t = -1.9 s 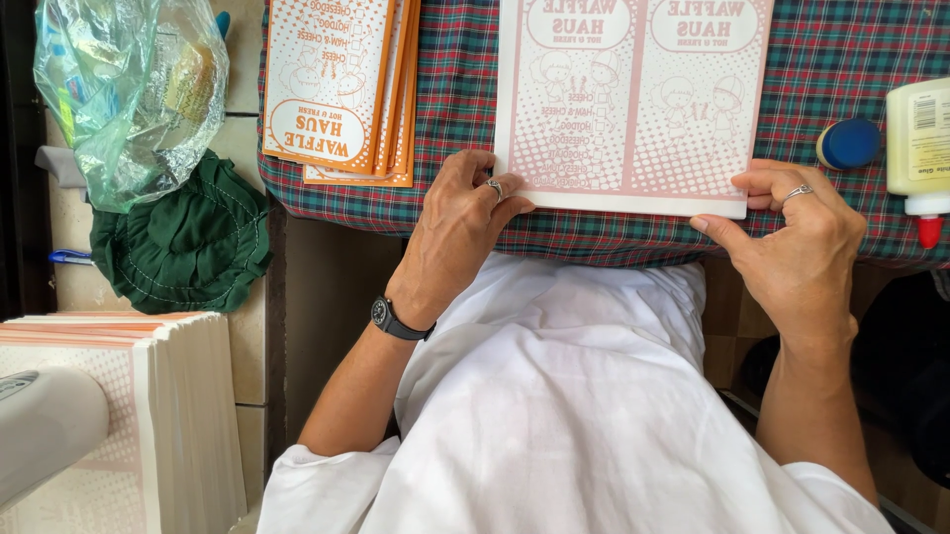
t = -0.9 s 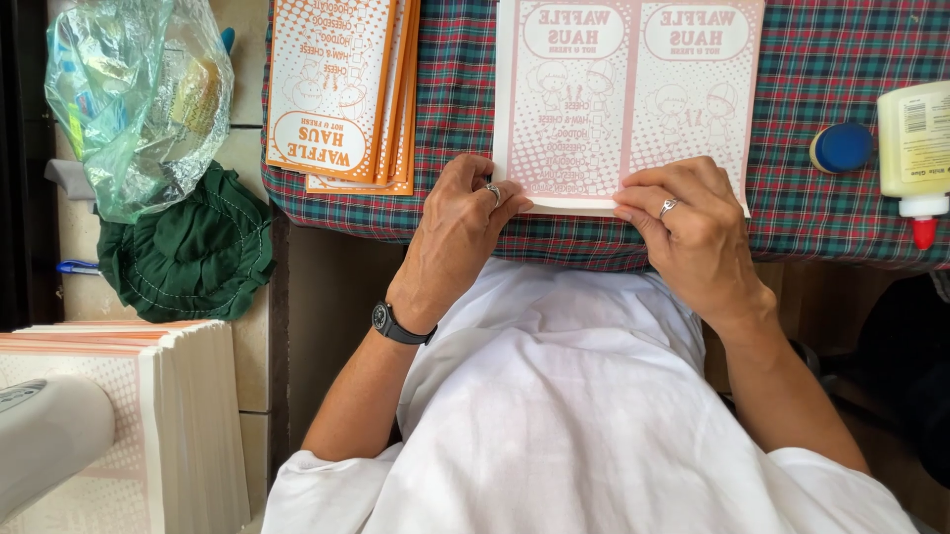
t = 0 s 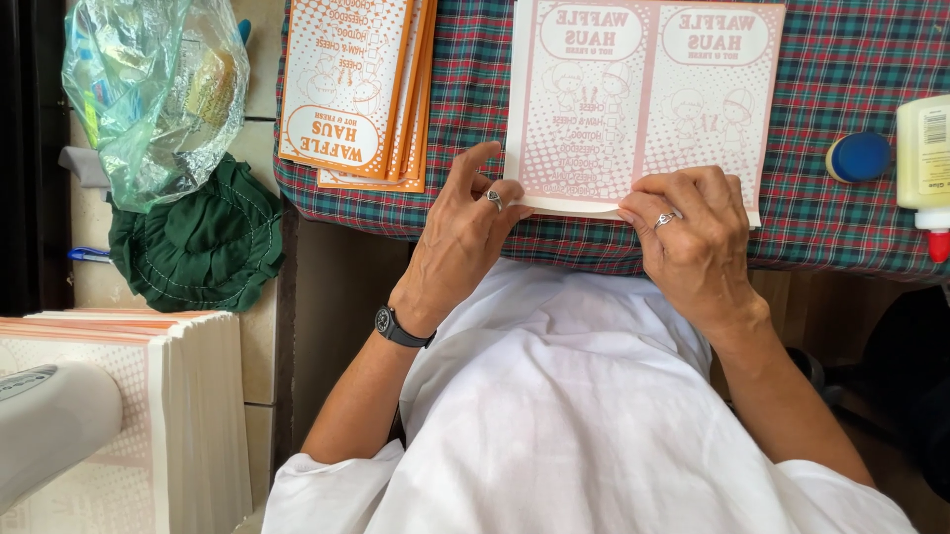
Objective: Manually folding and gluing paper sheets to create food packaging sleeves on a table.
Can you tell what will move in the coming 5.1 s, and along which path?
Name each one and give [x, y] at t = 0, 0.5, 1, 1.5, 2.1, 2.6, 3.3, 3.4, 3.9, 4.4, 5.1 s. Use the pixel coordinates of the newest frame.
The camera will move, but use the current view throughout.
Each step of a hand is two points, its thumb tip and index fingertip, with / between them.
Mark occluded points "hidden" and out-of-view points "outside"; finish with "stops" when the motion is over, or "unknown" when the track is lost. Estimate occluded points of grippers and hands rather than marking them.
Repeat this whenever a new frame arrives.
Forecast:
small jar with blue lid: [858, 157] [858, 157] [858, 157] [858, 157] [858, 157] [858, 157] [858, 157] [858, 157] [858, 157] [858, 157] [833, 167]
left hand: [522, 202]/[513, 196] [522, 175]/[513, 183] [523, 178]/[503, 191] [515, 177]/[504, 173] [539, 214]/[554, 190] [601, 244]/[601, 189] [605, 271]/[642, 189] [605, 273]/[648, 189] [598, 271]/[652, 190] [598, 264]/[653, 186] [596, 263]/[655, 190]
right hand: [619, 206]/[627, 208] [627, 185]/[640, 187] [624, 188]/[640, 187] [622, 192]/[641, 185] [657, 193]/[668, 187] [645, 200]/[660, 187] [682, 200]/[695, 190] [683, 196]/[691, 182] [707, 201]/[727, 191] [712, 198]/[743, 176] [797, 179]/[842, 151]

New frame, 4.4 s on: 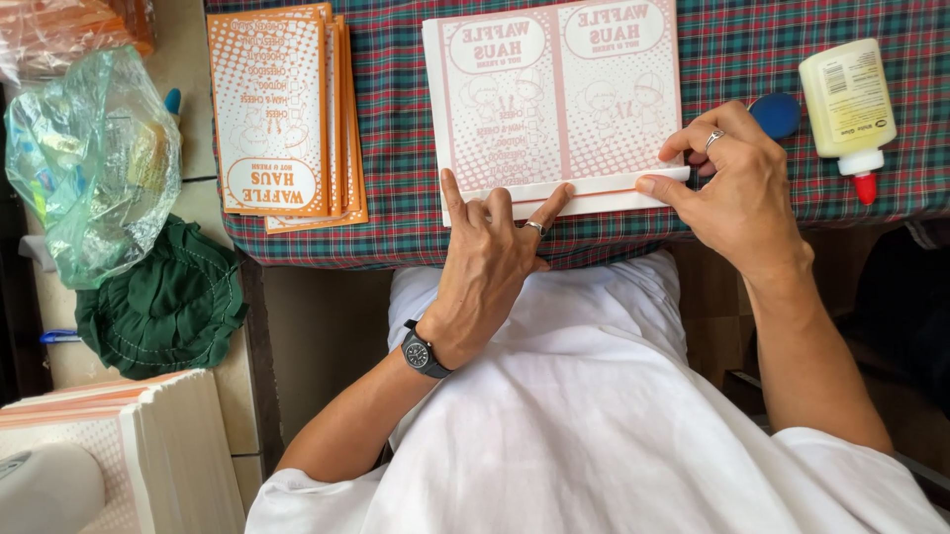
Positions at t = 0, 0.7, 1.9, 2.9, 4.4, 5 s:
small jar with blue lid: [773, 117] [743, 134] [632, 191] [525, 206] [438, 191] hidden
left hand: [548, 263]/[577, 181] [547, 261]/[580, 184] [521, 230]/[570, 186] [523, 261]/[498, 190] [450, 208]/[444, 190] [419, 198]/[406, 182]
right hand: [640, 182]/[662, 156] [712, 151]/[742, 119] [609, 201]/[619, 180] [507, 233]/[533, 168] [530, 216]/[531, 202] [531, 216]/[531, 201]

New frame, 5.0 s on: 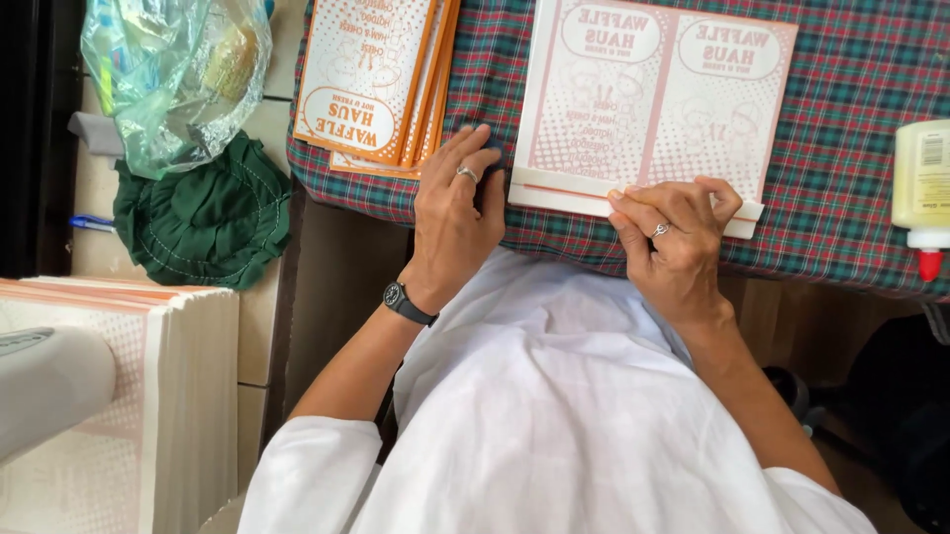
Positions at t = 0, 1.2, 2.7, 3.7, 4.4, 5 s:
Waffle Haus printed paper sheet: [658, 107] [659, 102] [639, 83] stops
left hand: [501, 167]/[496, 148] [556, 180]/[590, 140] [687, 192]/[684, 189] [687, 182]/[700, 160] [682, 185]/[704, 152] [624, 187]/[614, 172]
right hand: [609, 212]/[611, 198] [666, 191]/[666, 198] [711, 200]/[716, 196] [722, 195]/[730, 197] [754, 185]/[762, 187] [697, 233]/[687, 206]

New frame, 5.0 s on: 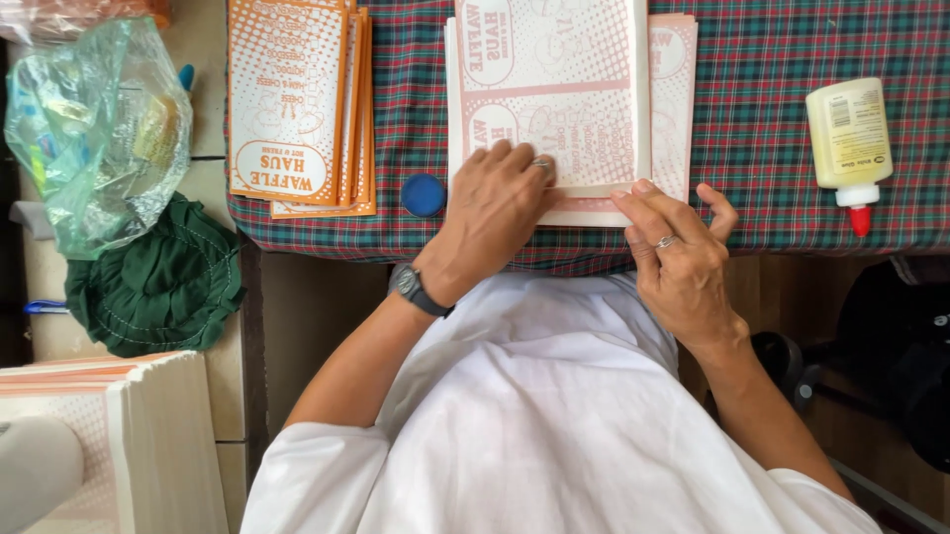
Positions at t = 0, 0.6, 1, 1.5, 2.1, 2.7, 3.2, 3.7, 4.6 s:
small jar with blue lid: [423, 194] [423, 194] [423, 194] [423, 194] [423, 194] [415, 176] [410, 188] [396, 181] [454, 179]
left hand: [558, 189]/[546, 176] [494, 185]/[474, 193] [490, 187]/[472, 199] [485, 181]/[462, 198] [460, 183]/[476, 186] [438, 176]/[415, 133] [439, 194]/[430, 166] [431, 181]/[418, 154] [478, 188]/[471, 156]
right hand: [629, 224]/[615, 199] [590, 225]/[578, 195] [587, 225]/[579, 193] [581, 234]/[581, 195] [585, 234]/[577, 193] [585, 231]/[580, 192] [586, 224]/[578, 195] [588, 227]/[582, 186] [590, 235]/[641, 171]

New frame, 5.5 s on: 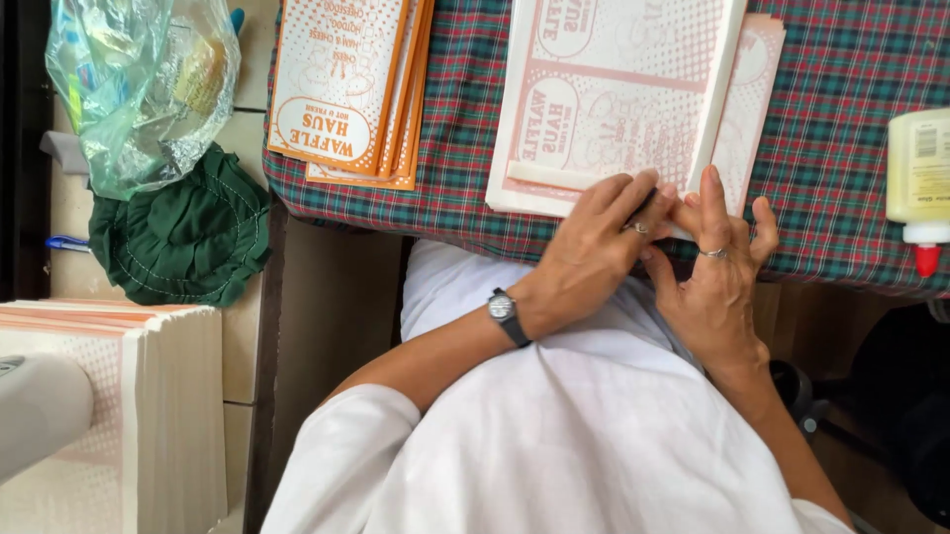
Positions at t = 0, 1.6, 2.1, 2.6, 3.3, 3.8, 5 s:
Waffle Haus printed paper sheet: [620, 77] [624, 76] [602, 104] [587, 113] [564, 175] [550, 215] [546, 238]
small jar with blue lid: [647, 202] [676, 203] [749, 191] outside [841, 66] stops
left hand: [653, 228]/[670, 185] [620, 241]/[603, 187] [638, 246]/[654, 221] [645, 242]/[641, 250] [664, 247]/[650, 249] [642, 232]/[640, 232] [578, 159]/[573, 156]
right hand: [641, 242]/[710, 178] [648, 209]/[676, 200] [703, 194]/[750, 181] outside [683, 157]/[687, 138] [646, 207]/[662, 164] [633, 266]/[645, 257]

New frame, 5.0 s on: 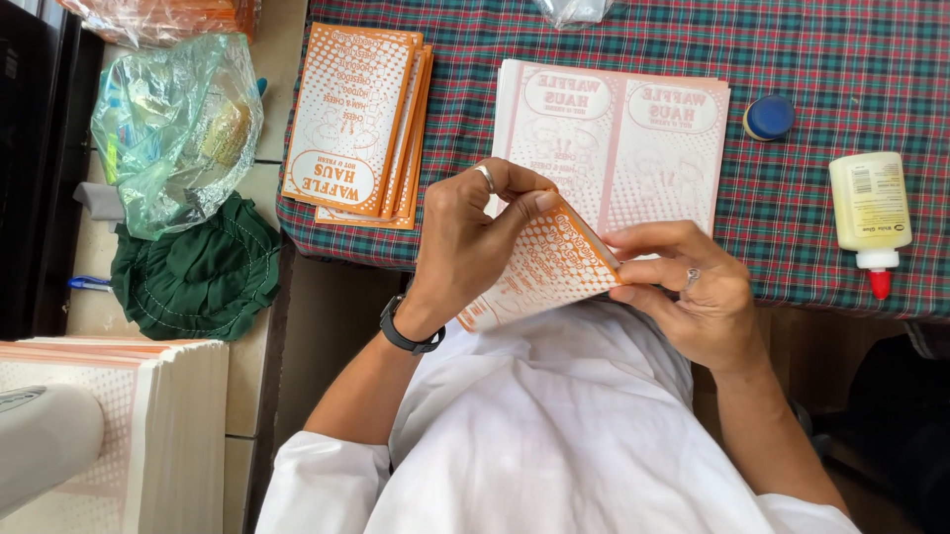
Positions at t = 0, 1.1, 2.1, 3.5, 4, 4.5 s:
Waffle Haus printed paper sheet: [531, 264] [540, 274] [609, 154] stops
small jar with blue lid: [767, 119] [767, 119] [767, 119] [770, 119] [719, 167] [658, 224]
left hand: [555, 195]/[551, 193] [564, 220]/[552, 219] [560, 234]/[559, 232] [566, 208]/[554, 224] [568, 215]/[568, 216] [564, 222]/[599, 235]
right hand: [610, 289]/[620, 280] [637, 295]/[654, 236] [639, 233]/[631, 244] [735, 128]/[762, 111] [593, 245]/[602, 238] [624, 226]/[647, 219]

